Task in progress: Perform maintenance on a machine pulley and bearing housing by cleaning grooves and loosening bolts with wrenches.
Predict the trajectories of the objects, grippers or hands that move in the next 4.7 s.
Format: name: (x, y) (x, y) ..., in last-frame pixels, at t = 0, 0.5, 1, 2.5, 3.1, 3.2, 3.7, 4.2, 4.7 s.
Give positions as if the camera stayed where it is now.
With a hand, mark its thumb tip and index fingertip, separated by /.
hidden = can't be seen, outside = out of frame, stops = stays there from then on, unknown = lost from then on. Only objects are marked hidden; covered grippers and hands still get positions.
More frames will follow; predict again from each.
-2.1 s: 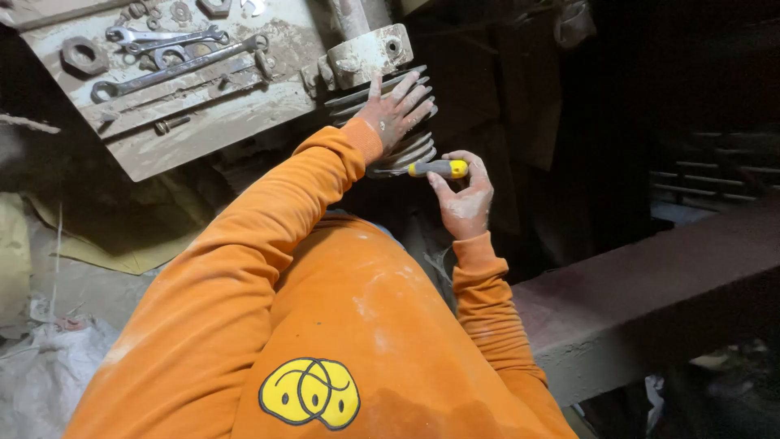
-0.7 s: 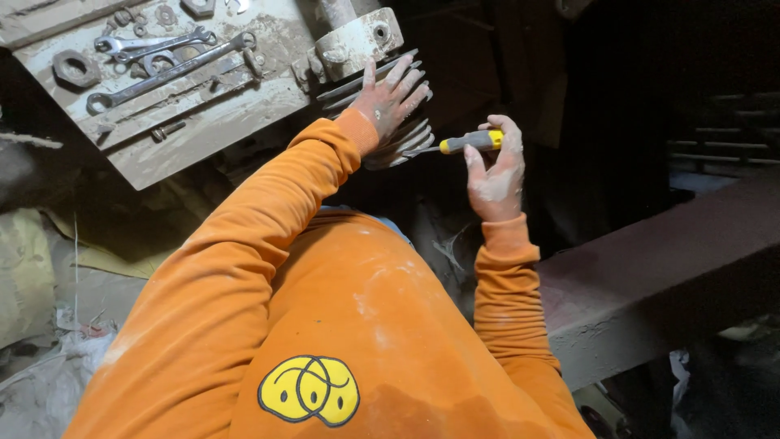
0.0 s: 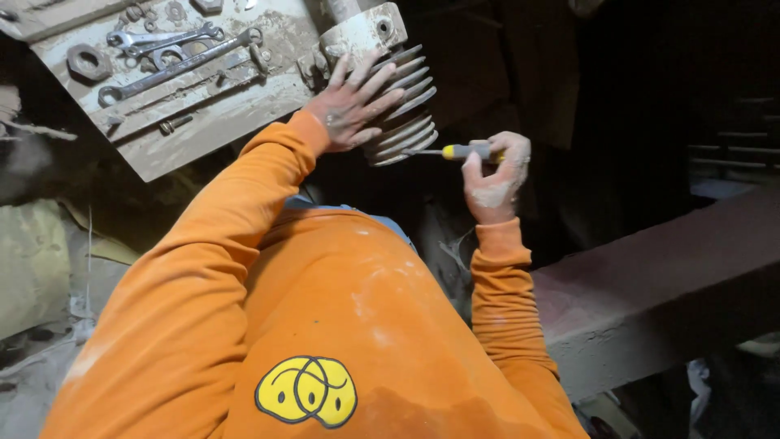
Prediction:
yellow and gray screwdriver: (451, 152) (412, 158) (439, 155) (457, 154) (459, 165) (467, 165) (472, 162) (471, 174) (470, 169)
grooved metal pulley: (390, 107) (391, 99) (387, 103) (367, 89) (366, 86) (369, 85) (368, 87) (362, 73) (359, 74)
left hand: (380, 130)/(403, 89) (373, 126)/(402, 80) (351, 148)/(397, 85) (432, 224)/(458, 171) (388, 159)/(353, 135) (413, 181)/(419, 142) (364, 170)/(345, 161) (401, 187)/(400, 144) (384, 165)/(365, 168)
right hand: (476, 152)/(491, 149) (432, 163)/(448, 165) (446, 160)/(457, 168) (479, 165)/(496, 169) (476, 176)/(493, 180) (482, 178)/(499, 183) (487, 176)/(504, 181) (486, 187)/(501, 191) (486, 187)/(504, 195)

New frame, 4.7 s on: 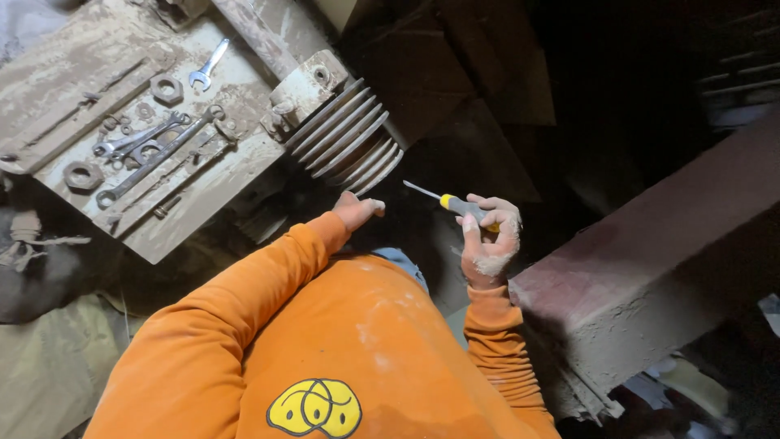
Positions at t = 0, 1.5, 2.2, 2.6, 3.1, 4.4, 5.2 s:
yellow and gray screwdriver: (448, 202) (423, 191) (451, 200) (442, 190) (440, 194) (511, 214) (496, 224)
grooved metal pulley: (346, 137) (339, 139) (350, 132) (354, 131) (347, 123) (411, 179) (393, 159)
left hand: (382, 210)/(368, 214) (395, 209)/(380, 137) (320, 229)/(320, 185) (316, 198)/(301, 174) (390, 186)/(375, 124) (423, 241)/(434, 205) (401, 230)/(418, 193)
right hand: (467, 215)/(484, 219) (438, 200)/(460, 199) (462, 211)/(470, 205) (454, 203)/(461, 194) (451, 208)/(459, 199) (516, 227)/(524, 221) (508, 236)/(515, 228)

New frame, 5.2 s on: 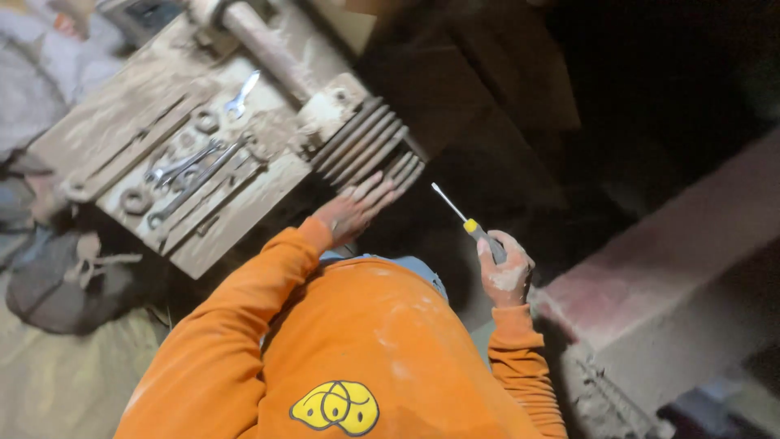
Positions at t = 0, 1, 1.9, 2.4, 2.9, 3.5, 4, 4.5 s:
yellow and gray screwdriver: (470, 227) (355, 136) (388, 167) (367, 163) (369, 147) (339, 146) (358, 140) (397, 116)
grooved metal pulley: (369, 151) (360, 147) (356, 170) (346, 156) (355, 162) (356, 154) (355, 155) (347, 159)
left hand: (373, 227)/(392, 189) (376, 167)/(310, 153) (330, 188)/(330, 157) (350, 191)/(300, 168) (370, 190)/(309, 178) (370, 191)/(310, 170) (369, 190)/(310, 170) (365, 162)/(304, 178)
right hand: (482, 241)/(492, 233) (357, 146)/(372, 148) (403, 171)/(415, 162) (375, 163)/(386, 155) (369, 145)/(392, 134) (339, 150)/(362, 126) (355, 145)/(382, 130) (404, 114)/(419, 107)

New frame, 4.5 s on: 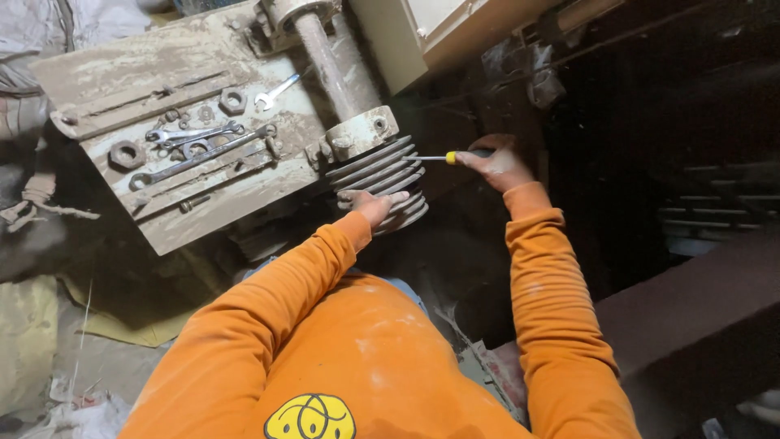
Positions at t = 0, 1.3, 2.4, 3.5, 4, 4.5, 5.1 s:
yellow and gray screwdriver: (452, 157) (482, 141) (385, 150) (384, 141) (376, 145) (386, 143) (384, 142)
grooved metal pulley: (380, 184) (390, 149) (447, 158) (424, 160) (418, 159) (412, 165) (408, 165)
left hand: (407, 190)/(338, 195) (392, 174)/(339, 161) (388, 151)/(378, 164) (387, 139)/(375, 154) (380, 142)/(370, 153) (388, 138)/(375, 155) (387, 136)/(378, 154)
right hand: (462, 157)/(472, 153) (487, 142)/(501, 137) (385, 202)/(386, 189) (368, 188)/(406, 148) (365, 197)/(393, 160) (368, 188)/(408, 150) (364, 188)/(403, 149)

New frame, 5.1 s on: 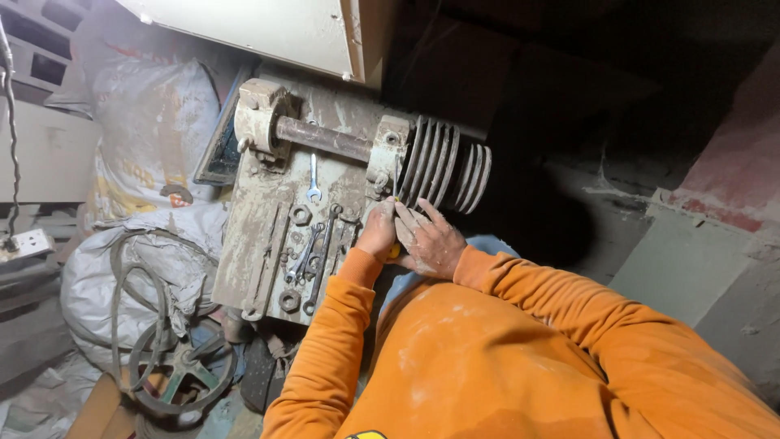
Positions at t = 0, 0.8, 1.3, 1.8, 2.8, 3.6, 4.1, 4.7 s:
yellow and gray screwdriver: (394, 199) (394, 196) (401, 183) (389, 210) (378, 213) (355, 198) (346, 208) (337, 218)
grooved metal pulley: (444, 165) (442, 169) (443, 162) (412, 188) stops
left hand: (390, 197)/(400, 207) (390, 192)/(398, 202) (397, 179)/(409, 191) (379, 209)/(398, 200) (404, 231)/(331, 191) (392, 224)/(327, 196) (304, 355)/(303, 356) (307, 366)/(308, 365)
right hand: (399, 262)/(394, 215) (401, 261)/(397, 216) (395, 248)/(404, 205) (397, 248)/(391, 209) (390, 223)/(398, 208) (373, 208)/(377, 200) (350, 202)/(349, 193) (341, 220)/(339, 213)

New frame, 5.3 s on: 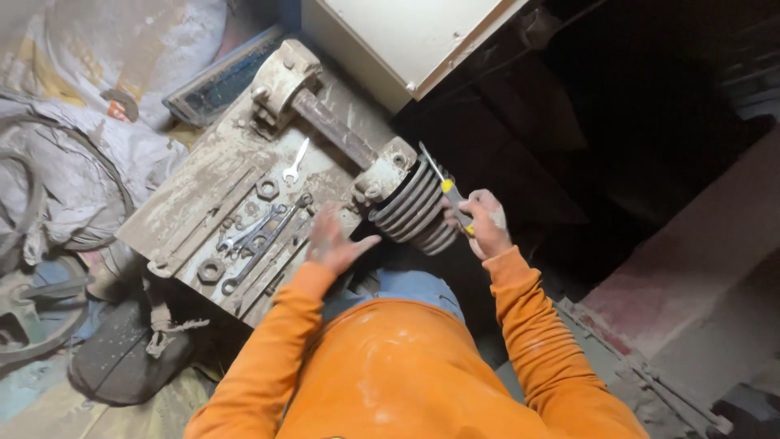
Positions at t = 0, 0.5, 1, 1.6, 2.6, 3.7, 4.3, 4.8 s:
yellow and gray screwdriver: (447, 185) (423, 191) (438, 188) (244, 292) (281, 170) stops
small steel wrench: (252, 229) (252, 229) (252, 229) (252, 229) (252, 229) (252, 229) (239, 218) (260, 283)
left hand: (376, 240)/(335, 200) (402, 210)/(369, 162) (404, 217)/(351, 164) (210, 278)/(236, 291) (189, 327)/(208, 333) (233, 244)/(231, 234) (242, 241)/(236, 242) (249, 268)/(246, 296)
right hand: (458, 201)/(464, 201) (425, 205)/(423, 190) (444, 196)/(443, 182) (266, 291)/(269, 307) (305, 207)/(321, 188) (458, 309)/(460, 305) (320, 257)/(318, 248) (286, 287)/(298, 282)

